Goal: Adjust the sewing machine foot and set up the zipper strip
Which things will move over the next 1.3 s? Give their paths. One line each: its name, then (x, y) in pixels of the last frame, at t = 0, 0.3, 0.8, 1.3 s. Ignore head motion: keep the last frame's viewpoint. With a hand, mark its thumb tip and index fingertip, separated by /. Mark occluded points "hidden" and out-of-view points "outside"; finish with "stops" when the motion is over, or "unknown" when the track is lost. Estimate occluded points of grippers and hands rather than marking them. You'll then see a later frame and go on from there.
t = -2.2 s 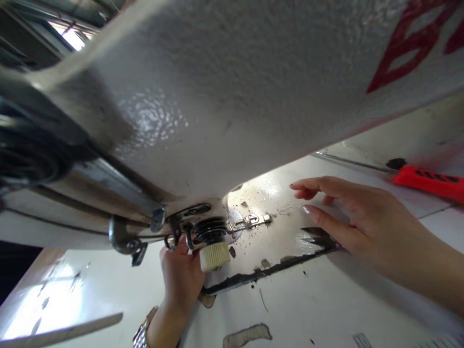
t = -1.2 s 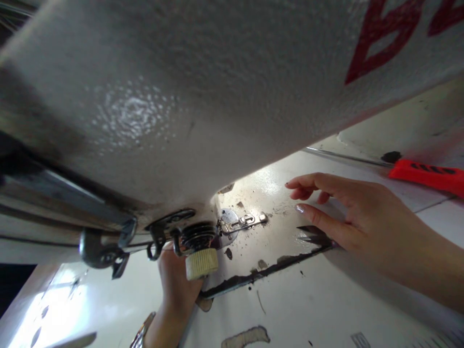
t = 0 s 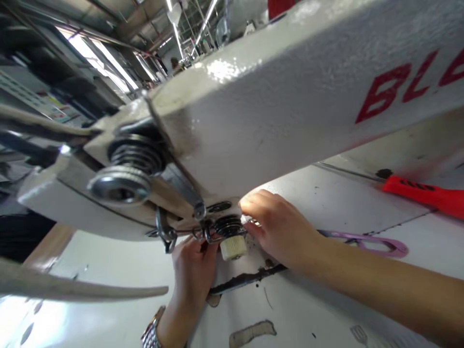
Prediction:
pink thread snips: (365, 243) (365, 243) (365, 243) (339, 258)
left hand: (214, 232)/(219, 236) (229, 254)/(235, 253) (226, 275)/(236, 267) (224, 298)/(242, 289)
right hand: (247, 224)/(242, 225) (240, 255)/(243, 250) (292, 252)/(311, 269) (363, 257)/(325, 255)

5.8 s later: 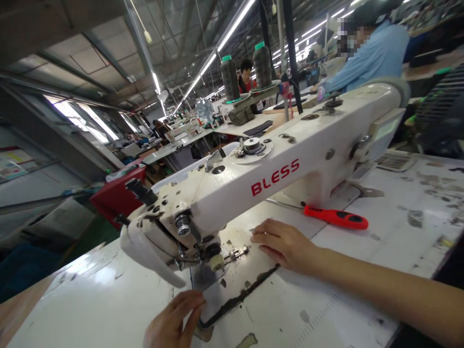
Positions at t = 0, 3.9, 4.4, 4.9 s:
right hand: (261, 246)/(252, 243) (258, 228)/(261, 233) (230, 256)/(227, 250) (218, 251)/(216, 254)

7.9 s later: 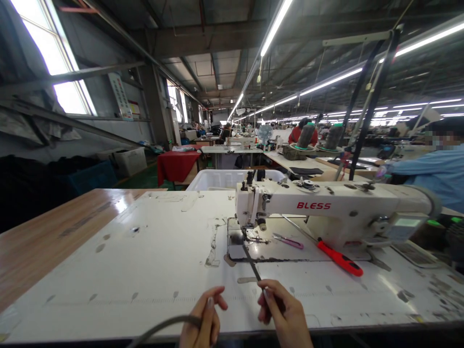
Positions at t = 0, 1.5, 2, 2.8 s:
dark zipper strip: (260, 282) (248, 252) stops

